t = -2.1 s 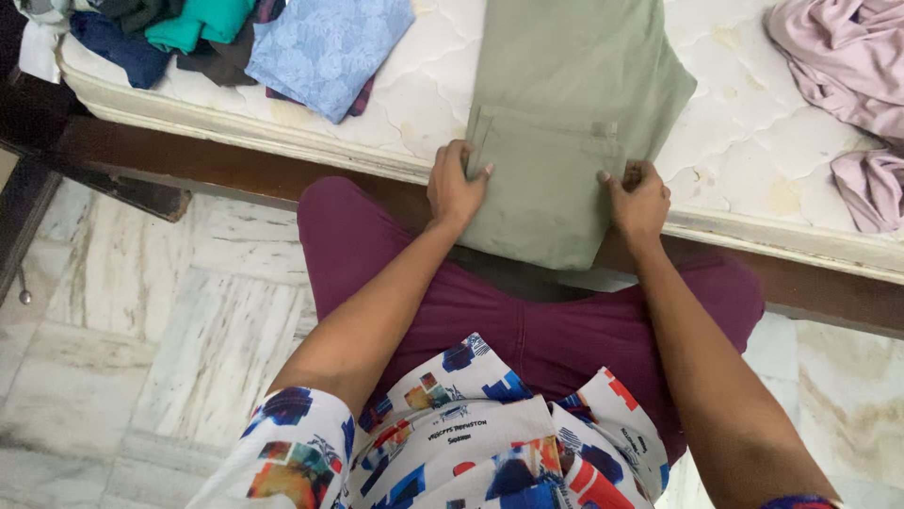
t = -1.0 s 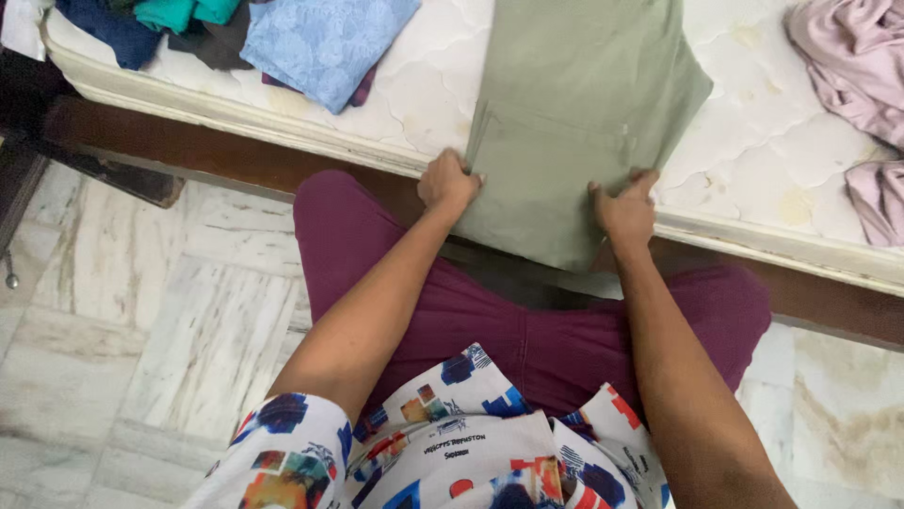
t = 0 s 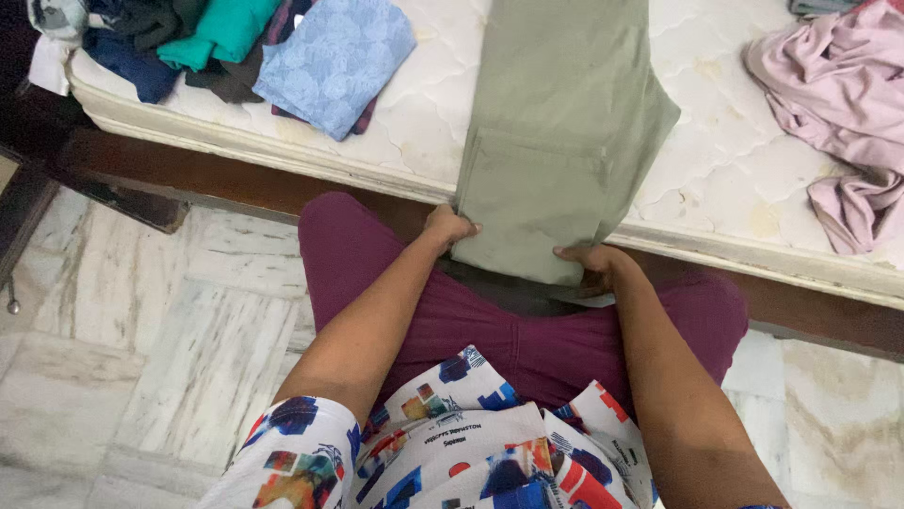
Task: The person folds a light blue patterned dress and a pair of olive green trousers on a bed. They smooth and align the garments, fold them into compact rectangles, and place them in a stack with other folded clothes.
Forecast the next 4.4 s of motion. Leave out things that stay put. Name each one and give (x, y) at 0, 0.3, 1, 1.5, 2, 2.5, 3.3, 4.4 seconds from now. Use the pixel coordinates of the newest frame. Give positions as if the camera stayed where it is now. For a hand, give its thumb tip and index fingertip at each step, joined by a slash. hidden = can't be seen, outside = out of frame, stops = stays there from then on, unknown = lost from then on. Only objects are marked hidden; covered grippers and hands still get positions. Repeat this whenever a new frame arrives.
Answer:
olive green trousers: (558, 120) (559, 130) (572, 140) (568, 105) (566, 111) (565, 100) (572, 111) (572, 84)
left hand: (481, 227)/(451, 212) (485, 241)/(469, 242) (475, 230)/(485, 212) (507, 108)/(488, 85) (520, 197)/(519, 140) (479, 210)/(511, 161) (484, 181)/(512, 156) (543, 128)/(539, 95)
right hand: (554, 251)/(582, 256) (562, 272)/(581, 266) (643, 271)/(625, 263) (629, 110)/(643, 108) (544, 176)/(568, 136) (603, 214)/(565, 178) (622, 218)/(610, 192) (556, 125)/(561, 95)

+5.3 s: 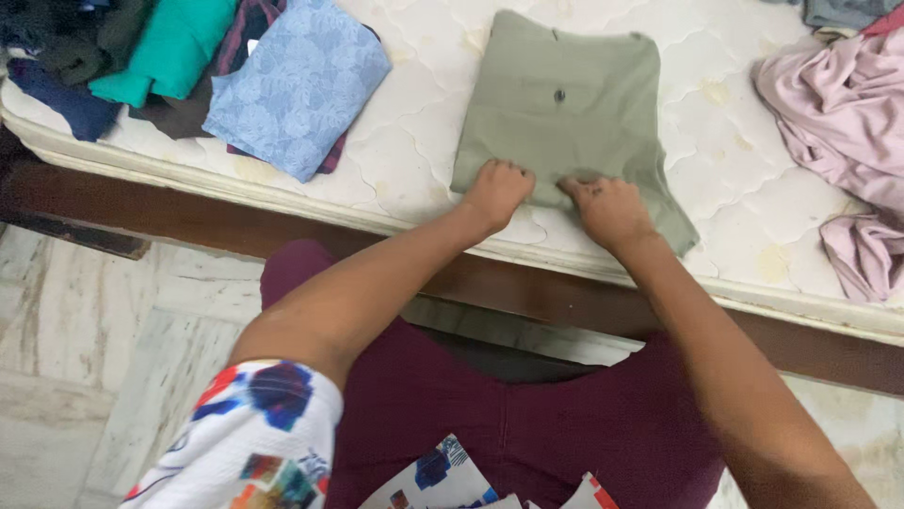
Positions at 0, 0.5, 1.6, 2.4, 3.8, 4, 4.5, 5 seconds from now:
olive green trousers: (565, 127) (601, 197) (600, 152) (554, 210) (236, 61) (246, 63) (248, 76) (253, 71)
left hand: (509, 194)/(521, 186) (506, 168)/(508, 117) (508, 194)/(528, 145) (555, 212)/(524, 186) (314, 152)/(284, 95) (311, 157)/(276, 89) (321, 161)/(256, 72) (310, 102)/(243, 71)
right hand: (587, 203)/(563, 185) (639, 189)/(638, 156) (595, 155)/(619, 116) (591, 209)/(612, 211) (331, 96)/(368, 77) (351, 117)/(392, 81) (336, 108)/(410, 109) (347, 115)/(360, 116)

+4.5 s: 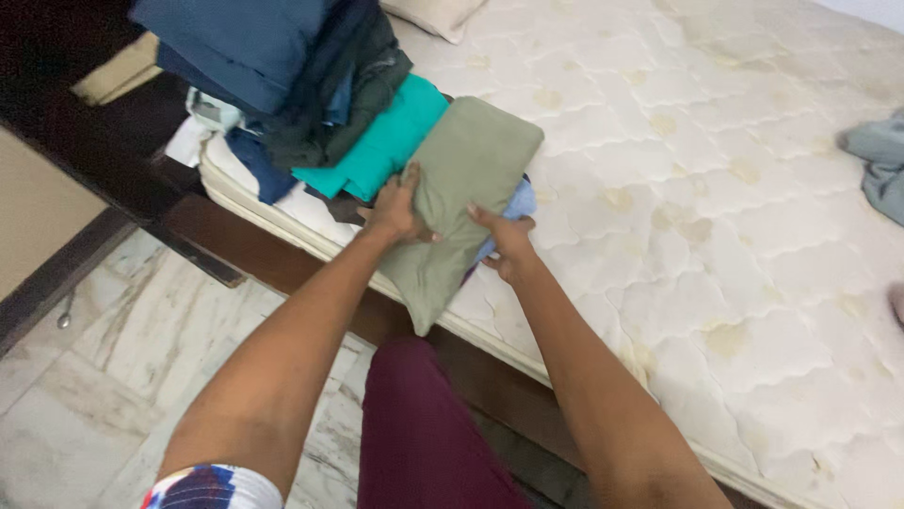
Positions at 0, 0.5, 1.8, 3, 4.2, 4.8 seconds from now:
olive green trousers: (455, 198) (462, 198) (686, 293) (792, 322) stops
light blue patterned dress: (520, 201) (520, 201) (460, 191) (677, 284) (686, 374) (686, 374)
purple plaid shirt: (450, 244) (450, 244) (450, 244) (450, 244) (460, 190) (576, 260)
left hand: (439, 245)/(411, 163) (450, 198)/(403, 160) (479, 233)/(483, 187) (642, 296)/(599, 267) (479, 249)/(469, 204) (540, 247)/(486, 214)
right hand: (472, 210)/(523, 220) (476, 216)/(482, 216) (597, 271)/(606, 257) (679, 296)/(691, 297) (526, 248)/(506, 254) (602, 246)/(597, 235)

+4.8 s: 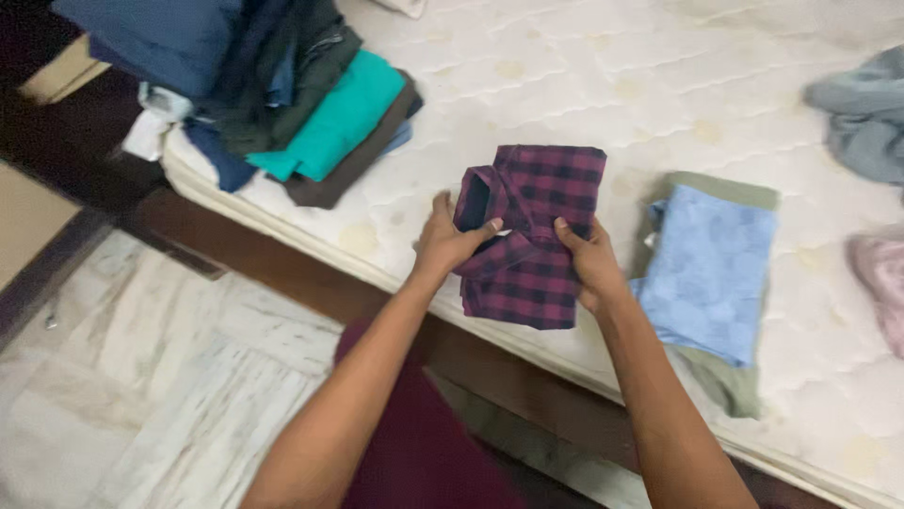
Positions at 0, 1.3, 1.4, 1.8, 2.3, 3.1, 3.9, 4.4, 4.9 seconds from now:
purple plaid shirt: (530, 235) (713, 286) (726, 284) (720, 277) stops
slate blue folded pants: (162, 35) (162, 35) (162, 35) outside outside (485, 172) (537, 285) stops
navy drawstring shorts: hidden hidden hidden (203, 60) (203, 60) (178, 169) (253, 164) (333, 194) (359, 204)
left hand: (499, 223)/(445, 194) (359, 120)/(329, 121) (239, 43)/(169, 52) (187, 13)/(129, 56) (217, 41)/(179, 55) (390, 173)/(350, 156) (315, 179)/(285, 155) (357, 212)/(354, 191) (414, 233)/(405, 206)
right hand: (559, 220)/(556, 209) (671, 274)/(711, 229) (624, 248)/(659, 203) (391, 150)/(387, 118) (398, 131)/(390, 115) (499, 154)/(487, 155) (450, 215)/(460, 210) (425, 198)/(445, 203) (434, 204)/(424, 209)

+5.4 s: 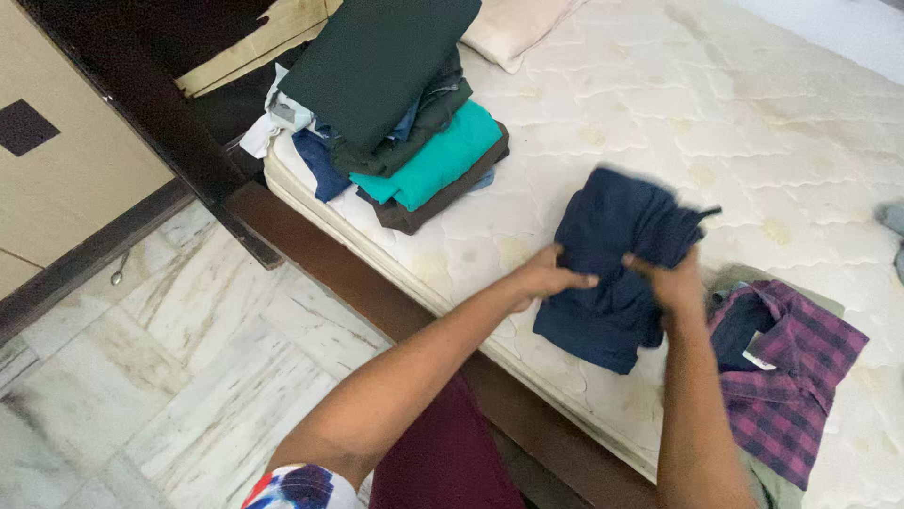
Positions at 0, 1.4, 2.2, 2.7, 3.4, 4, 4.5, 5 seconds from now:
navy drawstring shorts: (621, 254) (612, 222) stops
dark green folded trousers: (381, 59) (385, 23) (641, 271) (655, 260) (646, 241) (694, 255) stops
blue collared shirt bundle: hidden (395, 60) (395, 60) (395, 60) (395, 60) outside outside outside
left hand: (597, 283)/(569, 254) (390, 77)/(388, 75) (593, 244)/(545, 197) (612, 286)/(578, 263) (562, 221)/(533, 211) (360, 100)/(337, 98) (386, 72)/(361, 61) (396, 81)/(367, 82)
right hand: (620, 257)/(663, 232) (492, 172)/(466, 175) (654, 274)/(657, 276) (643, 295)/(687, 248) (641, 262)/(648, 236) (434, 124)/(427, 132) (498, 68)/(480, 72) (432, 84)/(484, 77)

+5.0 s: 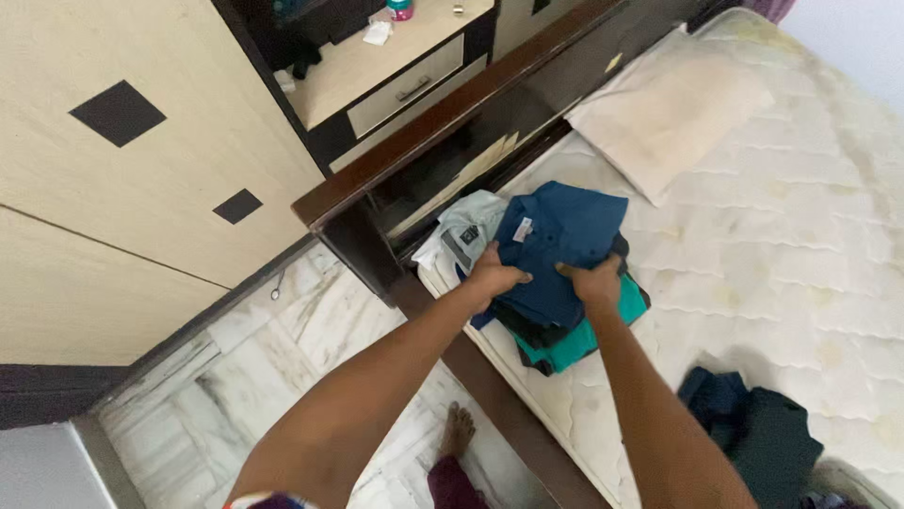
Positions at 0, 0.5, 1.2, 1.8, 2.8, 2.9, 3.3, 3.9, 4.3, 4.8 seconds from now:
blue collared shirt bundle: (558, 247) (535, 179) (616, 252) (733, 373) (720, 374) stops
charcoal gray folded garment: (589, 262) (589, 262) (589, 262) (589, 262) (546, 213) (548, 213) (583, 216) (620, 322) (629, 315) (629, 315)
dark olive collared shirt: (540, 328) (540, 328) (540, 328) (540, 328) (540, 328) (540, 328) (540, 328) (540, 328) (540, 328) (548, 228)
left hand: (530, 271)/(501, 238) (523, 228)/(490, 222) (585, 266)/(567, 240) (690, 383)/(666, 331) (523, 223)/(497, 208) (525, 225)/(502, 214) (562, 247)/(548, 213) (611, 328)/(604, 304) (533, 219)/(525, 200) (519, 258)/(507, 227)
right hand: (557, 258)/(602, 247) (548, 211)/(578, 207) (634, 309)/(641, 298) (729, 415)/(739, 412) (539, 234)/(555, 242) (533, 221)/(559, 240) (573, 231)/(591, 242) (614, 333)/(643, 337) (588, 265)/(604, 271) (548, 233)/(576, 231)

